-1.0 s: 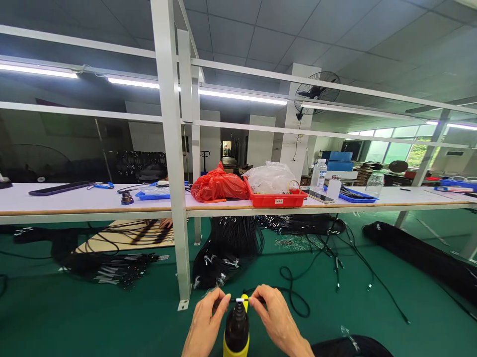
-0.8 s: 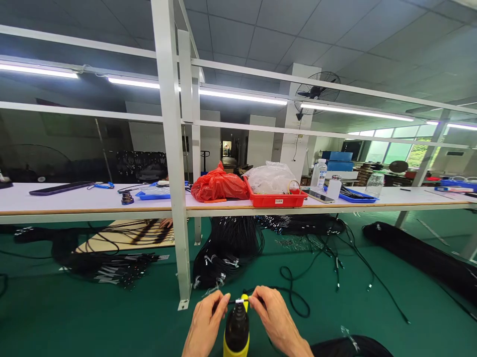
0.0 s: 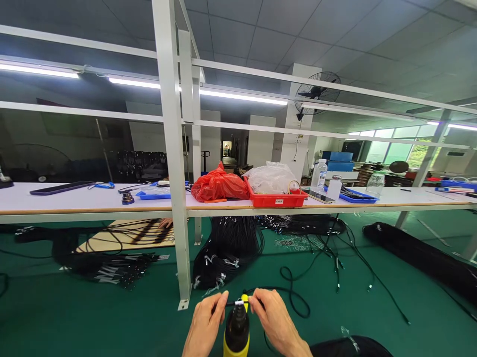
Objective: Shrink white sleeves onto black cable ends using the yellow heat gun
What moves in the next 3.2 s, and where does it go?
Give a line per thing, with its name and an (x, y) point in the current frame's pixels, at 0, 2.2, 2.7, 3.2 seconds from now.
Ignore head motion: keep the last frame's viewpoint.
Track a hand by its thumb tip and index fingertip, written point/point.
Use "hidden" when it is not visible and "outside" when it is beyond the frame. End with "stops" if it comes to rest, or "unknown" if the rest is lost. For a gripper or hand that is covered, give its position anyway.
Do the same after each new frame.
black cable with white sleeve: (239, 302) hidden hidden (235, 328)

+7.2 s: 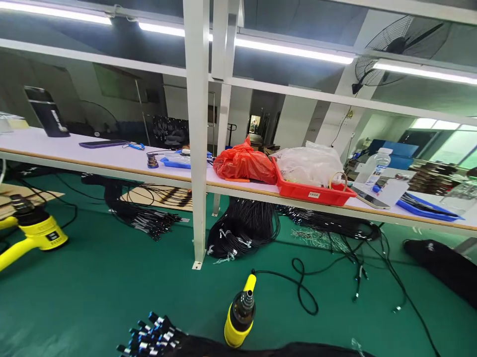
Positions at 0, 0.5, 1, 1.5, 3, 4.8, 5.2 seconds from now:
black cable with white sleeve: hidden hidden (248, 315) (251, 298) (252, 289) stops

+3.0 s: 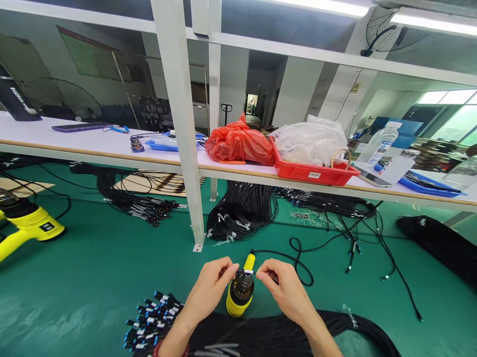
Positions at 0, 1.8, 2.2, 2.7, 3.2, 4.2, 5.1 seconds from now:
left hand: (239, 262)/(231, 282) (238, 266)/(232, 281) (238, 265)/(233, 280) (234, 265)/(234, 272) (240, 267)/(236, 275) (238, 267)/(233, 277) (237, 264)/(227, 284)

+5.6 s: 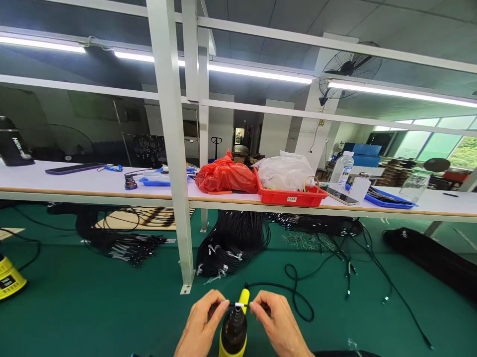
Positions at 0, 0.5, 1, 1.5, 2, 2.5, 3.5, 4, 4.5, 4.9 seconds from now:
left hand: (228, 298)/(224, 317) (227, 293)/(218, 327) (229, 299)/(224, 315) (227, 298)/(220, 324) (229, 300)/(226, 312) (226, 299)/(220, 325) (228, 296)/(223, 314) (228, 298)/(221, 321) (227, 298)/(219, 325) (227, 300)/(224, 317)

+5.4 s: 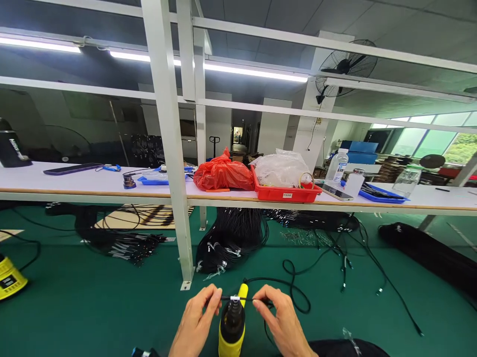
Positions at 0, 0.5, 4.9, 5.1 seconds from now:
black cable with white sleeve: hidden hidden (226, 353) (235, 337)
left hand: (221, 290)/(216, 313) (225, 289)/(217, 316) outside (229, 348)/(236, 343)
right hand: (255, 299)/(255, 309) (256, 298)/(259, 316) outside (251, 336)/(251, 347)

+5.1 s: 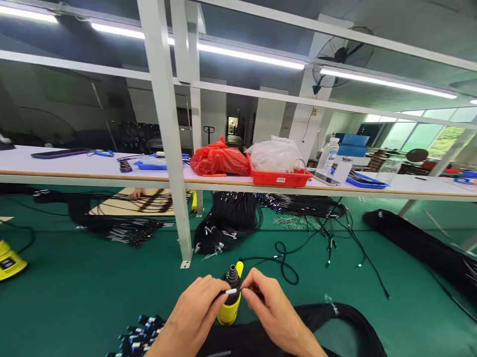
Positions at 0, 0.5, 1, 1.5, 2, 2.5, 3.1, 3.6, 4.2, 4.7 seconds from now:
black cable with white sleeve: (231, 292) (231, 278) (232, 268) stops
left hand: (226, 298)/(232, 296) (219, 283)/(212, 297) (221, 261)/(215, 278) (222, 263)/(216, 277) (223, 262)/(220, 273) (222, 265)/(220, 271) (221, 259)/(217, 279) (223, 260)/(217, 275) (223, 264)/(222, 270) (221, 261)/(216, 277)
right hand: (245, 290)/(245, 298) (239, 275)/(246, 284) (239, 265)/(245, 272) (239, 267)/(245, 271) (239, 266)/(245, 270) (240, 267)/(243, 271) (242, 265)/(243, 275) (242, 266)/(241, 273) (243, 267)/(242, 275) (243, 266)/(242, 279)

